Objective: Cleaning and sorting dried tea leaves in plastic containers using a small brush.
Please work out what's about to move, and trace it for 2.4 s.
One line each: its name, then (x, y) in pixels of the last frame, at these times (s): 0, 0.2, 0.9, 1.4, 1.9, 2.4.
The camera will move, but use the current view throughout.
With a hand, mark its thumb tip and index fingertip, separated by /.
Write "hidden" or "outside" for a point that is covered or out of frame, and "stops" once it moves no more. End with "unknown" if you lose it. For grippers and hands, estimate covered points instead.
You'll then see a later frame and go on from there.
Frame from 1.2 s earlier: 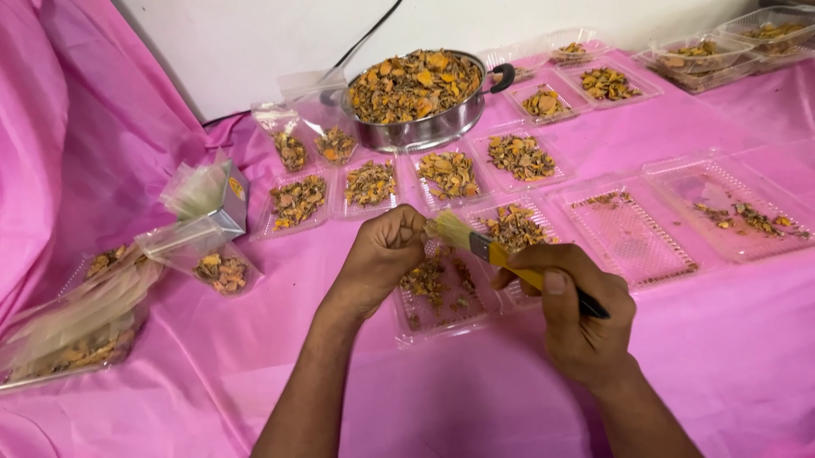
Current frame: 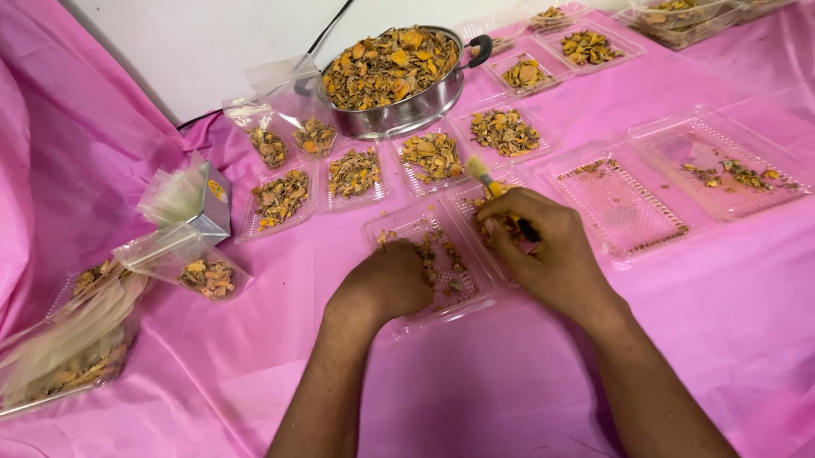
small brush with yellow and black handle: (502, 198) (496, 203) (494, 219) (508, 222) (486, 245) (475, 237)
left hand: (430, 293)/(412, 283) (434, 292)/(415, 272) (414, 266)/(420, 250) (419, 236)/(426, 239) (413, 225)/(422, 231) (397, 208)/(411, 224)
right hand: (485, 225)/(477, 217) (484, 231)/(474, 223) (489, 225)/(472, 216) (515, 227)/(490, 213) (492, 244)/(472, 244) (486, 242)/(462, 230)

